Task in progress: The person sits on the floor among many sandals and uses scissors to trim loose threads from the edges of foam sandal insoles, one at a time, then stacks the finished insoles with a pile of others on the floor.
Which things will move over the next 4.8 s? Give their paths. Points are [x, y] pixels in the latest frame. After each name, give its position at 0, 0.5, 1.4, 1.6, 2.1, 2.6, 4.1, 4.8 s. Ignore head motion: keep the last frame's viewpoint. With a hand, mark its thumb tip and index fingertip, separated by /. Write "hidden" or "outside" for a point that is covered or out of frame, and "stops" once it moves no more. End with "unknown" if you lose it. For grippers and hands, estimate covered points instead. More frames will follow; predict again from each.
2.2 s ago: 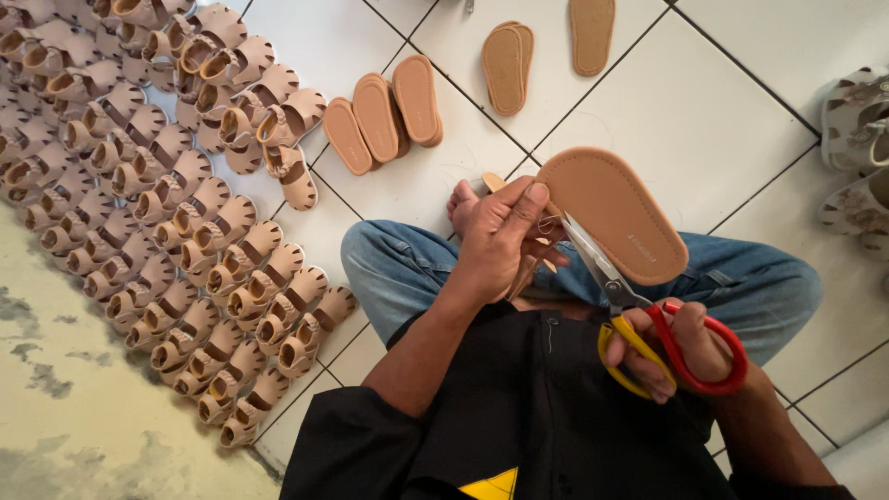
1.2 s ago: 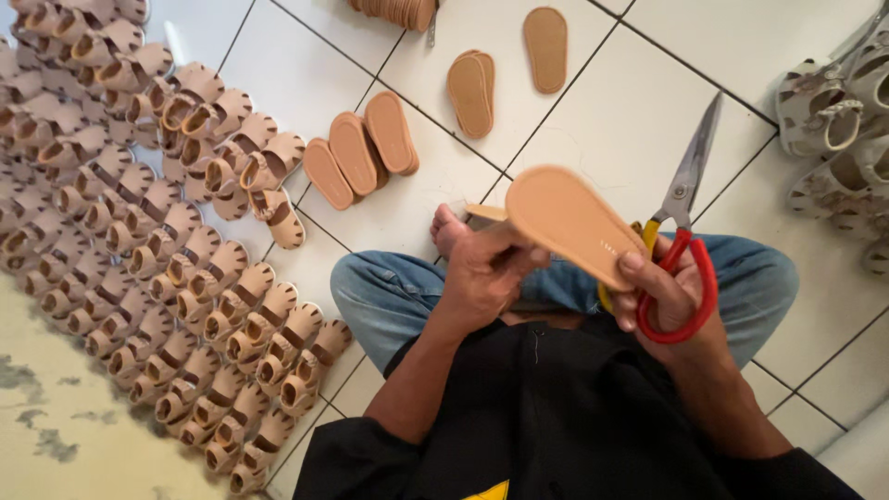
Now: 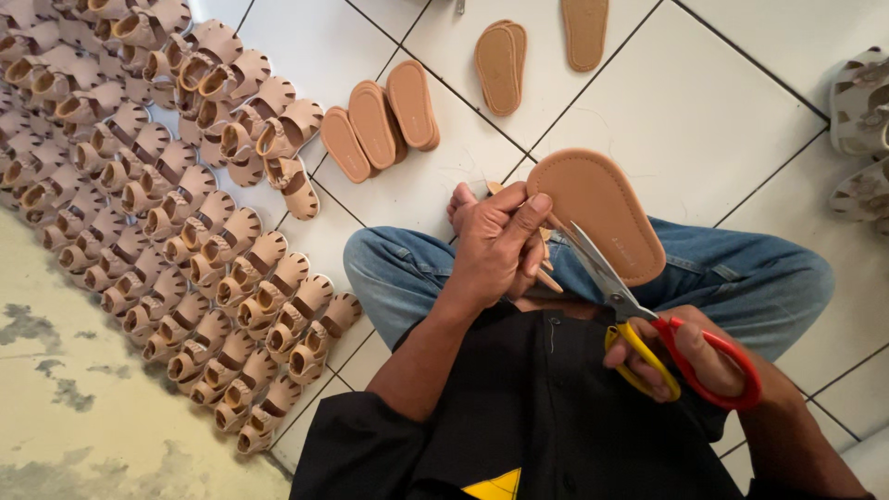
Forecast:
scissors with red and yellow handles: [636, 311] [637, 308] [641, 321] [634, 319] [629, 323] [626, 329] [629, 326] [701, 242]
tan stitched foam insole: [597, 215] [604, 221] [587, 222] [584, 226] [571, 228] [568, 237] [581, 232] [595, 236]
left hand: [541, 198]/[550, 225] [548, 203]/[553, 228] [539, 194]/[534, 231] [544, 197]/[534, 235] [546, 200]/[539, 236] [542, 202]/[541, 238] [543, 204]/[539, 238] [565, 251]/[565, 254]
right hand: [696, 322]/[616, 360] [694, 313]/[620, 353] [701, 317]/[627, 374] [691, 324]/[627, 375] [680, 323]/[625, 377] [684, 320]/[622, 389] [695, 328]/[618, 388] [646, 263]/[641, 265]

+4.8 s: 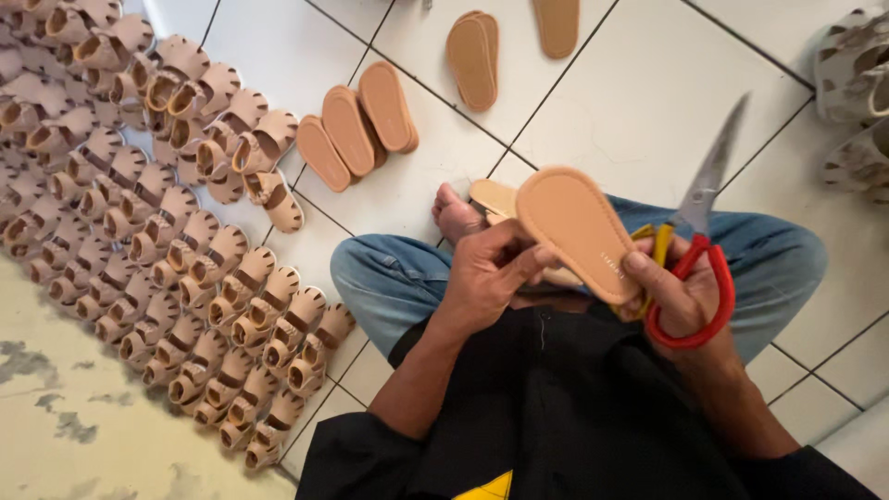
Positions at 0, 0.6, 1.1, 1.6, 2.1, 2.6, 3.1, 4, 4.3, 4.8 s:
scissors with red and yellow handles: [689, 229] [643, 241] [649, 298] [638, 276] [591, 159] [556, 242] [650, 170] [632, 300] [631, 298] [625, 294]
tan stitched foam insole: [578, 233] [577, 249] [570, 221] [575, 225] [533, 144] [467, 58] stops
tan stitched foam insole: hidden hidden hidden hidden [487, 287] [511, 261] [595, 229] [587, 210] [584, 214] [587, 206]
left hand: [549, 249]/[551, 252] [553, 250]/[553, 254] [547, 211]/[550, 222] [544, 224]/[546, 234] [482, 223]/[490, 229] [468, 192]/[478, 194] [496, 188]/[535, 175] [518, 186]/[547, 196] [520, 187]/[548, 201] [509, 189]/[541, 197]
right hand: [634, 254]/[630, 256] [630, 271]/[616, 281] [682, 324]/[637, 333] [667, 289]/[646, 332] [558, 181]/[566, 194] [526, 286]/[540, 247] [607, 216]/[604, 192] [701, 300]/[615, 358] [693, 298]/[614, 358] [678, 297]/[609, 351]

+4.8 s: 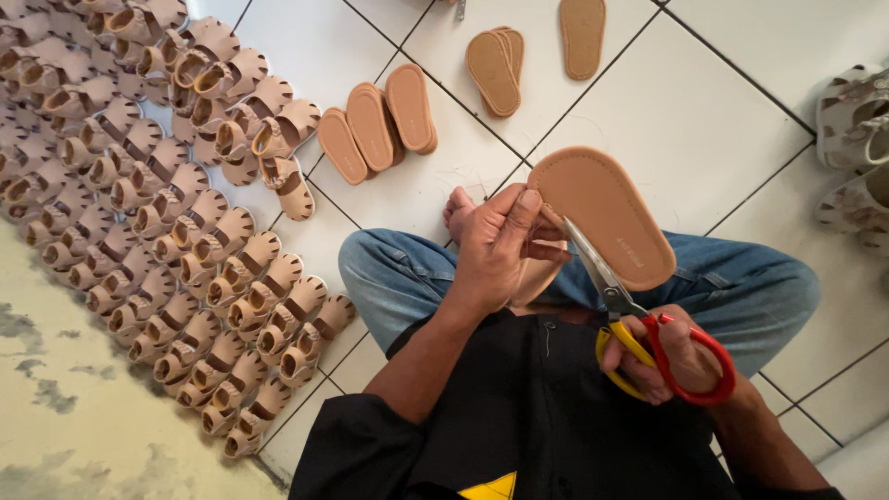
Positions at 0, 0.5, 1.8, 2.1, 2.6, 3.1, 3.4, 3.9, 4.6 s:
scissors with red and yellow handles: [628, 307] [621, 303] [683, 175] [668, 194] [662, 250] [581, 108] [563, 260] [650, 152] [632, 369]
tan stitched foam insole: [603, 217] [604, 217] [601, 186] [586, 181] [572, 192] [530, 85] [496, 67] stops
tan stitched foam insole: hidden hidden hidden hidden hidden [496, 275] [512, 255] [600, 218] [567, 178]
left hand: [529, 194]/[558, 205] [531, 200]/[559, 207] [558, 192]/[566, 177] [558, 178]/[565, 181] [548, 188]/[557, 201] [481, 199]/[494, 204] [483, 175]/[498, 177] [539, 192]/[560, 204] [496, 170]/[526, 182]
right hand: [680, 312]/[607, 362] [699, 303]/[606, 364] [661, 196]/[645, 222] [666, 209]/[634, 249] [679, 246]/[641, 291] [557, 128]/[565, 147] [530, 290]/[547, 243] [626, 179]/[643, 168] [622, 395]/[622, 369]

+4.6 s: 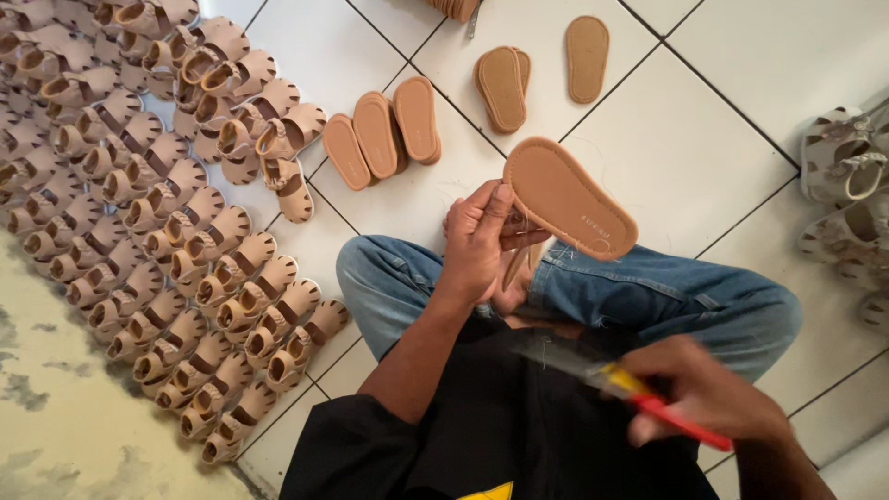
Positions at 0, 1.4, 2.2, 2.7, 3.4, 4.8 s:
scissors with red and yellow handles: [625, 387] [728, 206] [676, 284] [632, 302] [632, 305] [753, 193]
tan stitched foam insole: [571, 199] [630, 178] [569, 241] [562, 238] [558, 230] [588, 215]
left hand: [502, 186]/[530, 200] [597, 232]/[595, 226] [584, 220]/[580, 219] [571, 217]/[569, 216] [560, 213]/[562, 200] [474, 184]/[549, 184]
right hand: [616, 413]/[615, 387] [677, 215]/[668, 227] [707, 303]/[640, 305] [687, 312]/[597, 346] [705, 320]/[605, 355] [680, 211]/[682, 203]

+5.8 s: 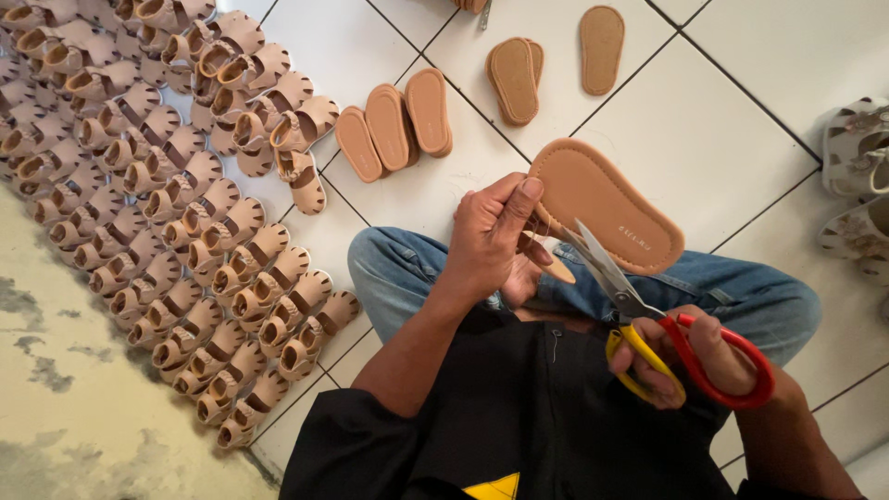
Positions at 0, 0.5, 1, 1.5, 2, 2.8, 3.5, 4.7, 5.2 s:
scissors with red and yellow handles: [638, 310] [628, 308] [641, 306] [633, 318] [625, 317] [615, 311] [616, 306] [704, 218] [662, 294]
tan stitched foam insole: [606, 206] [609, 209] [611, 214] [606, 216] [606, 217] [602, 211] [605, 213] [602, 217] [572, 205]
tan foam insole with loose threads: [550, 262] [555, 251] [566, 258] [556, 264] [554, 262] [554, 265] [551, 257] [552, 265] [523, 271]
left hand: [535, 181]/[554, 208] [535, 181]/[553, 210] [541, 189]/[562, 211] [537, 191]/[554, 214] [540, 189]/[553, 218] [531, 187]/[549, 216] [532, 187]/[551, 213] [554, 235]/[561, 234] [552, 188]/[552, 207]
right hand: [707, 313]/[620, 368] [685, 324]/[612, 366] [709, 321]/[612, 360] [704, 325]/[618, 377] [673, 334]/[611, 362] [675, 333]/[592, 356] [690, 311]/[602, 366] [678, 241]/[682, 270] [702, 322]/[630, 320]

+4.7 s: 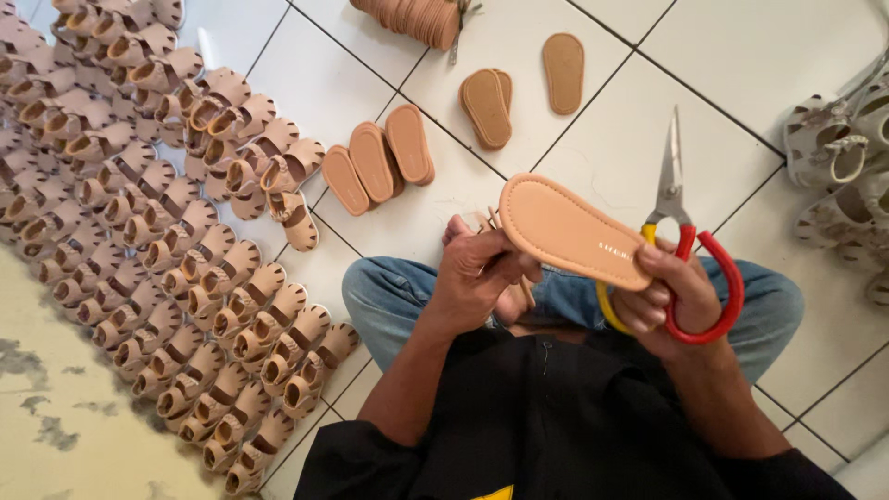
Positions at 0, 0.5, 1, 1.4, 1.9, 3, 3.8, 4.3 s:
scissors with red and yellow handles: [671, 225] [640, 301] [625, 278] [686, 228] [678, 218] [687, 261] [632, 261] [610, 249]
tan stitched foam insole: [575, 232] [544, 224] [542, 210] [574, 220] [546, 234] [570, 282] [560, 255] [587, 254]
tan foam insole with loose threads: [521, 285] [491, 293] [488, 285] [509, 304] [522, 212] stops
left hand: [532, 254]/[538, 252] [523, 210]/[526, 228] [515, 205]/[519, 219] [528, 244]/[534, 241] [563, 252]/[568, 229] [552, 269]/[565, 235] [559, 263]/[551, 257] [588, 265]/[583, 247]
right hand: [650, 249]/[657, 276] [678, 325]/[615, 329] [630, 296]/[608, 300] [632, 254]/[634, 243] [612, 244]/[630, 216] [648, 273]/[632, 268] [603, 256]/[607, 246] [609, 254]/[630, 261]

